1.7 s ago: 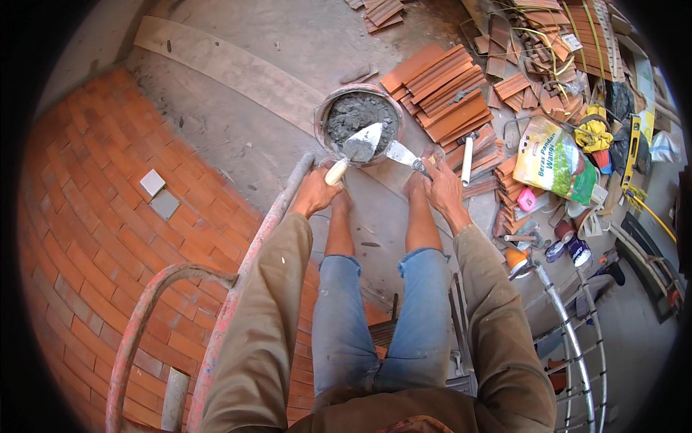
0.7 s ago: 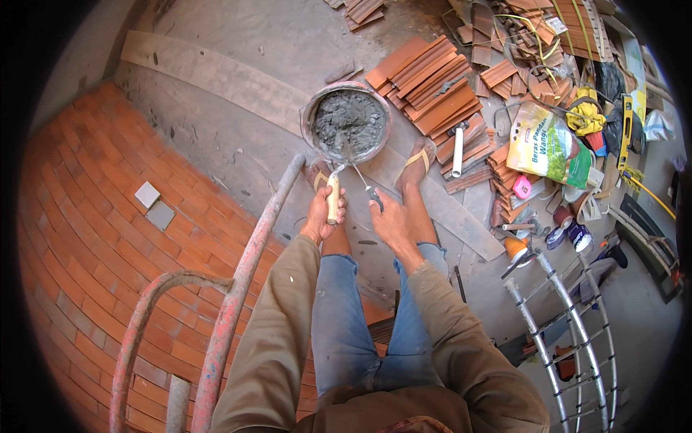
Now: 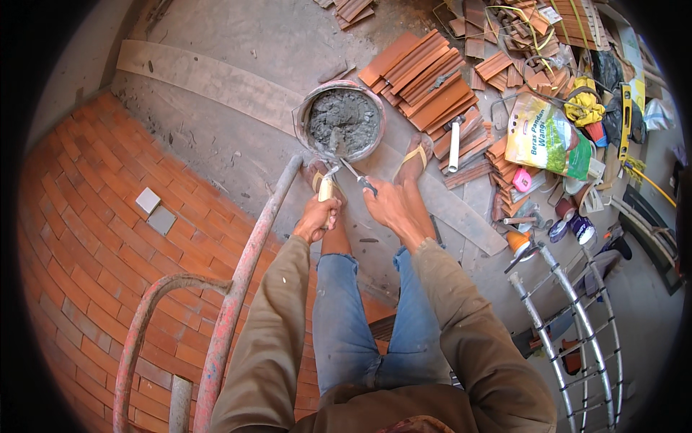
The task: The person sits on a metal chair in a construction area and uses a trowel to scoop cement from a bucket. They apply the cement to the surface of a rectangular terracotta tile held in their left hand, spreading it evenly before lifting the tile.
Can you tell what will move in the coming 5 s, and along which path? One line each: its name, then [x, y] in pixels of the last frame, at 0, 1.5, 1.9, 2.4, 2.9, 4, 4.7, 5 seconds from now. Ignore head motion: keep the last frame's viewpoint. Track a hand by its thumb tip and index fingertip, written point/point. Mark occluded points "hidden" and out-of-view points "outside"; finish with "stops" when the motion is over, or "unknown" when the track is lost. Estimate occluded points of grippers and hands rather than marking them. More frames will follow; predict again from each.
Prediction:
pointed trowel with cream handle: [333, 166] [332, 182] [317, 171] [328, 176] [326, 175] [327, 168] [343, 189] [336, 180]
putty knife with dark handle: [358, 176] [347, 155] [351, 183] [354, 159] [360, 180] [366, 177] [358, 144] [347, 179]
left hand: [337, 200]/[336, 198] [330, 221]/[328, 216] [326, 211]/[324, 207] [331, 217]/[328, 213] [334, 214]/[331, 210] [330, 208]/[317, 204] [343, 228]/[329, 220] [338, 223]/[325, 214]
right hand: [369, 190]/[370, 180] [354, 162]/[357, 154] [362, 196]/[365, 184] [361, 171]/[365, 161] [370, 195]/[374, 181] [375, 196]/[376, 177] [359, 169]/[363, 151] [349, 202]/[355, 183]

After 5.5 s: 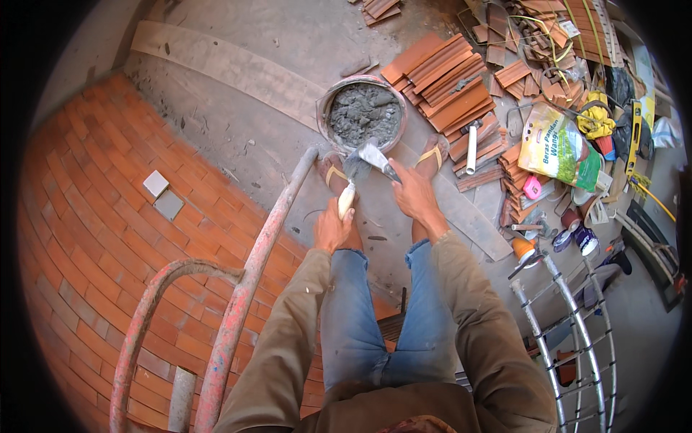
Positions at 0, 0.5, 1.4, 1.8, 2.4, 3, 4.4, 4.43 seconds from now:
pointed trowel with cream handle: [351, 180] [358, 162] [344, 152] [350, 151] [353, 159] [350, 158] [347, 167] [347, 168]
putty knife with dark handle: [382, 163] [376, 174] [376, 168] [370, 165] [362, 162] [377, 153] [384, 142] [383, 141]
left hand: [351, 211]/[338, 206] [355, 197]/[343, 187] [339, 189]/[330, 181] [343, 188]/[334, 180] [349, 188]/[339, 178] [350, 190]/[340, 183] [346, 202]/[338, 193] [347, 203]/[340, 193]
right hand: [396, 179]/[396, 161] [385, 192]/[387, 174] [387, 178]/[385, 169] [382, 175]/[382, 165] [372, 180]/[376, 166] [387, 172]/[391, 156] [395, 160]/[399, 144] [394, 159]/[399, 144]

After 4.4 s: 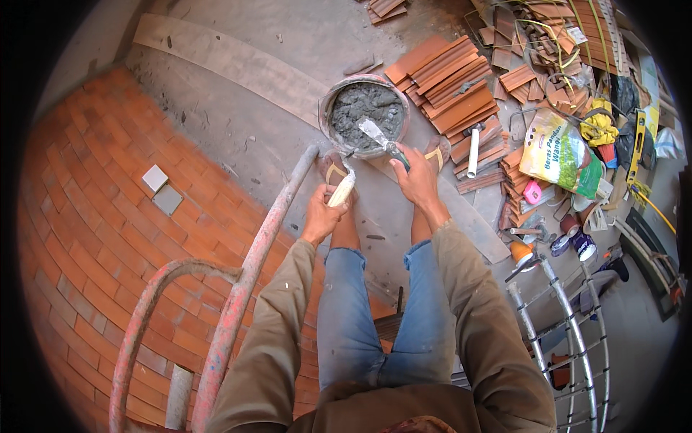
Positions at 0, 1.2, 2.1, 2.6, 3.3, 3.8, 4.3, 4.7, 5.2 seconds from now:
pointed trowel with cream handle: [347, 168] [347, 175] [393, 138] [500, 149] [518, 187] [459, 145] [390, 136] [389, 128] [392, 122]
putty knife with dark handle: [384, 142] [392, 141] [510, 101] [504, 103] stops
ribbed rectangular terracotta tile: [458, 87] [458, 87] [458, 87] [458, 87] [460, 87] [391, 155] [332, 225] [338, 220] [334, 224]
left hand: [346, 203]/[339, 193] [345, 210]/[337, 201] [390, 172]/[389, 174] [473, 172]/[469, 172] [441, 92]/[428, 94] [381, 191]/[379, 193] [328, 256]/[334, 257] stops
right hand: [395, 161]/[400, 145] [400, 160]/[391, 165] [514, 112]/[508, 119] [489, 164]/[482, 163] [505, 203]/[502, 203] [476, 181]/[479, 160] [401, 156]/[404, 138] [392, 148]/[394, 138] [394, 142]/[397, 134]

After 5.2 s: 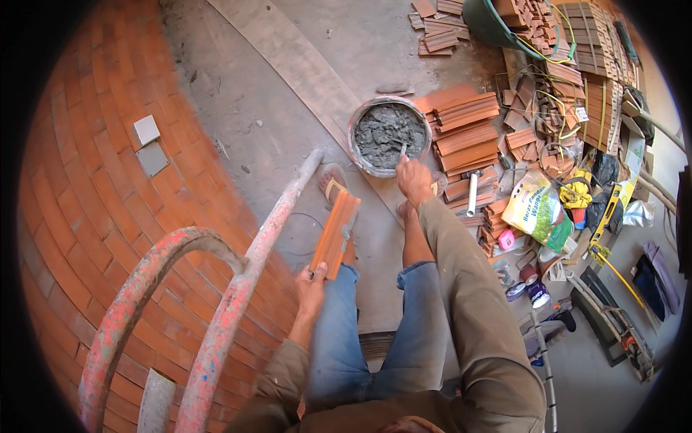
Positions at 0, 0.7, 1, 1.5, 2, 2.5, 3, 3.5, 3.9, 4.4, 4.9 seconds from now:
pointed trowel with cream handle: [403, 149] [392, 159] [398, 152] [401, 164] [415, 162] [391, 176] [409, 162] [393, 171] [391, 173] [407, 186] [394, 194]
ribbed rectangular terracotta tile: [335, 235] [331, 239] [342, 233] [337, 232] [337, 228] [335, 223] [340, 213] [329, 221] [328, 213] [345, 196] [385, 176]
left hand: [324, 263]/[326, 264] [318, 271]/[322, 271] [328, 261]/[330, 264] [325, 260]/[327, 264] [324, 255]/[326, 259] [322, 249]/[327, 254] [328, 241]/[332, 246] [318, 247]/[322, 252] [315, 241]/[320, 246] [335, 227]/[340, 229] [371, 206]/[375, 208]
right hand: [400, 168]/[405, 162] [397, 171]/[400, 169] [396, 170]/[402, 166] [408, 192]/[409, 174] [418, 178]/[424, 175] [402, 194]/[399, 187] [419, 195]/[420, 176] [407, 192]/[402, 182] [403, 191]/[398, 177] [417, 217]/[417, 202] [372, 242]/[393, 219]

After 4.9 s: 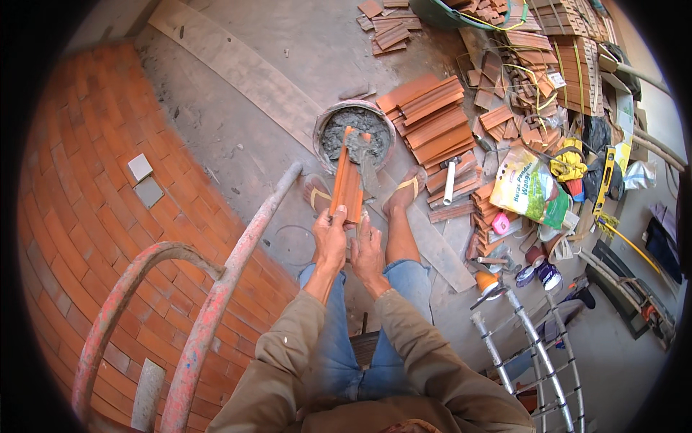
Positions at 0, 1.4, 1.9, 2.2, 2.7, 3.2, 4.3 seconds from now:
pointed trowel with cream handle: [369, 193] [377, 210] [374, 204] [367, 200] [391, 185] [364, 167] [382, 208]
ribbed rectangular terracotta tile: [350, 176] [327, 181] [330, 192] [331, 190] [321, 200] [309, 231] [343, 186]
left hand: [341, 206]/[347, 207] [312, 205]/[320, 205] [317, 216]/[326, 218] [321, 208]/[327, 212] [311, 225]/[315, 227] [300, 259]/[305, 261] [335, 210]/[342, 214]
right hand: [353, 241]/[369, 217] [386, 254]/[388, 227] [382, 238]/[384, 220] [374, 243]/[378, 220] [401, 220]/[404, 201] [370, 183]/[373, 177] [384, 251]/[392, 228]

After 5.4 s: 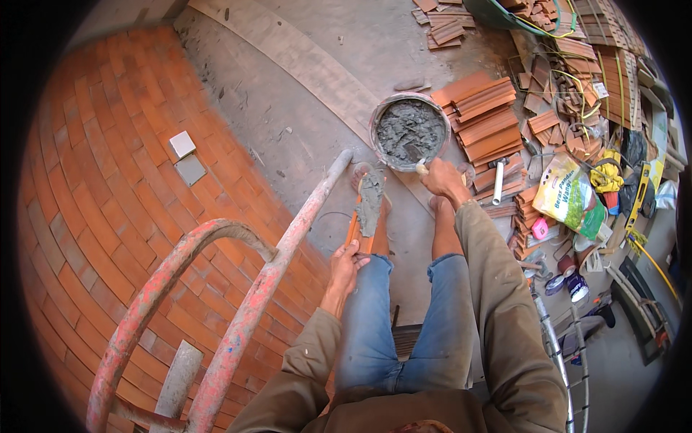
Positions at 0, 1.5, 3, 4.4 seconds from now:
pointed trowel with cream handle: [419, 161] [430, 219] [430, 188] [450, 191]
ribbed rectangular terracotta tile: [367, 213] [389, 145] [384, 185] [383, 197]
left hand: [355, 240]/[360, 243] [374, 172]/[379, 175] [372, 220]/[376, 223] [358, 230]/[361, 224]
right hand: [424, 175]/[429, 173] [436, 254]/[445, 238] [424, 226]/[433, 210] [458, 225]/[460, 212]

